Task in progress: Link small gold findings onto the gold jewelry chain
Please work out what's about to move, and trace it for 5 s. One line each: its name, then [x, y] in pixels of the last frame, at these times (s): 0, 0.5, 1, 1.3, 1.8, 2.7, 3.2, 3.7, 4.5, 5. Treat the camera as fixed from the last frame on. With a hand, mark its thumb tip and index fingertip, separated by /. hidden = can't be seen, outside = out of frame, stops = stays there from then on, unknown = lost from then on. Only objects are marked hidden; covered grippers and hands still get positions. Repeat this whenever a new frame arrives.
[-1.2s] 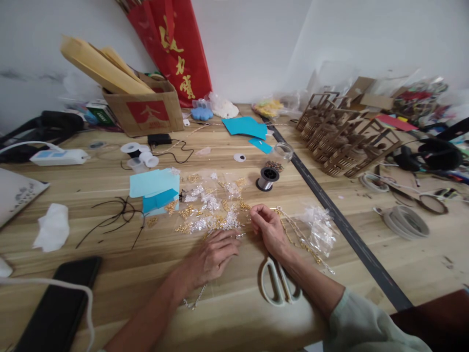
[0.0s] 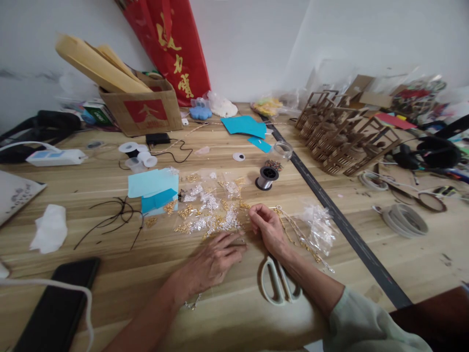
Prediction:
gold beaded chain with ring clasp: [198, 297] [198, 297] [198, 297] [198, 297] [209, 273] stops
left hand: [231, 258]/[243, 263] [233, 256]/[241, 260] [229, 237]/[231, 240] [223, 231]/[226, 231] [225, 233]/[225, 231] [226, 237]/[227, 237] [226, 237]/[227, 238] [225, 236]/[226, 237] [225, 236]/[227, 240] [225, 237]/[228, 240]
right hand: [249, 212]/[251, 216] [249, 213]/[251, 217] [242, 223]/[244, 227] [237, 230]/[239, 234] [234, 240]/[236, 243] [234, 246]/[234, 248] stops

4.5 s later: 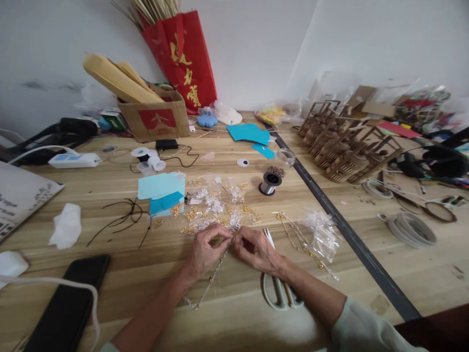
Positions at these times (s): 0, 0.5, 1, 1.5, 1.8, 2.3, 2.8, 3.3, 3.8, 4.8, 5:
left hand: [230, 238]/[231, 242] [230, 239]/[233, 242] [230, 239]/[232, 241] [230, 240]/[233, 241] [231, 240]/[233, 242] [233, 239]/[233, 244] [234, 241]/[235, 245] [232, 238]/[233, 241] [232, 237]/[232, 241] [221, 226]/[221, 229] [215, 223]/[215, 226]
right hand: [239, 248]/[238, 250] [239, 247]/[238, 249] [238, 246]/[238, 248] [237, 246]/[237, 247] [237, 245]/[238, 247] [236, 247]/[234, 237] [233, 247]/[234, 245] [235, 243]/[235, 242] [235, 240]/[236, 243] [244, 229]/[248, 232] [243, 231]/[245, 232]

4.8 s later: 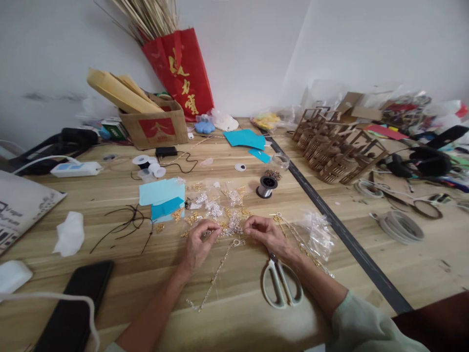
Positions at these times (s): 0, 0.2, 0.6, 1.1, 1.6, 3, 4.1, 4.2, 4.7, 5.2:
small gold finding: hidden hidden hidden hidden hidden hidden hidden [209, 221] [215, 222] [221, 230]
left hand: [221, 229]/[221, 232] [216, 226]/[215, 229] [210, 222]/[210, 225] [225, 236]/[228, 236] [232, 243]/[233, 249] [206, 220]/[209, 219] [208, 221]/[210, 223] [208, 221]/[211, 223] [213, 225]/[215, 225] [221, 232]/[221, 232]
right hand: [244, 230]/[247, 233] [243, 232]/[244, 234] [239, 236]/[238, 239] [240, 239]/[237, 243] stops

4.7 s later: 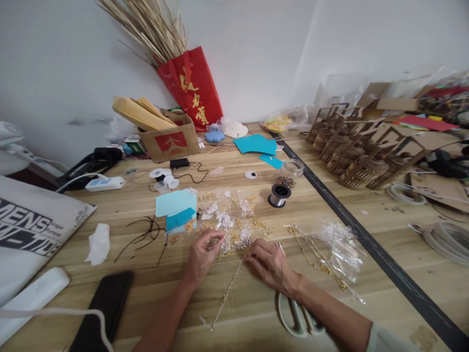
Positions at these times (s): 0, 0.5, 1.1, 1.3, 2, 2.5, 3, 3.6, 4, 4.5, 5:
small gold finding: [225, 236] [232, 244] [234, 245] [237, 246] [235, 247] [236, 246] [240, 251] [240, 253] stops
left hand: [223, 239]/[225, 238] [232, 247]/[231, 246] [233, 249]/[233, 248] [235, 251]/[235, 250] [234, 248]/[234, 251] [235, 249]/[234, 249] [238, 252]/[236, 253] [240, 254]/[236, 254] [241, 255]/[237, 255] [241, 256]/[238, 256] [243, 259]/[239, 258]

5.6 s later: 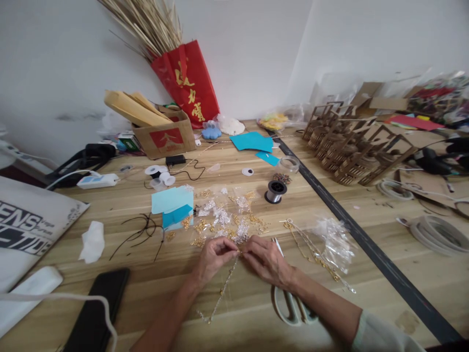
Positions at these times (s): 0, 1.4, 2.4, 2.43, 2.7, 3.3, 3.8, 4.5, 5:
left hand: [242, 254]/[237, 253] [244, 264]/[246, 267] [237, 252]/[238, 254] [237, 251]/[238, 253] [237, 249]/[235, 248] [238, 249]/[236, 248] [238, 251]/[238, 250] stops

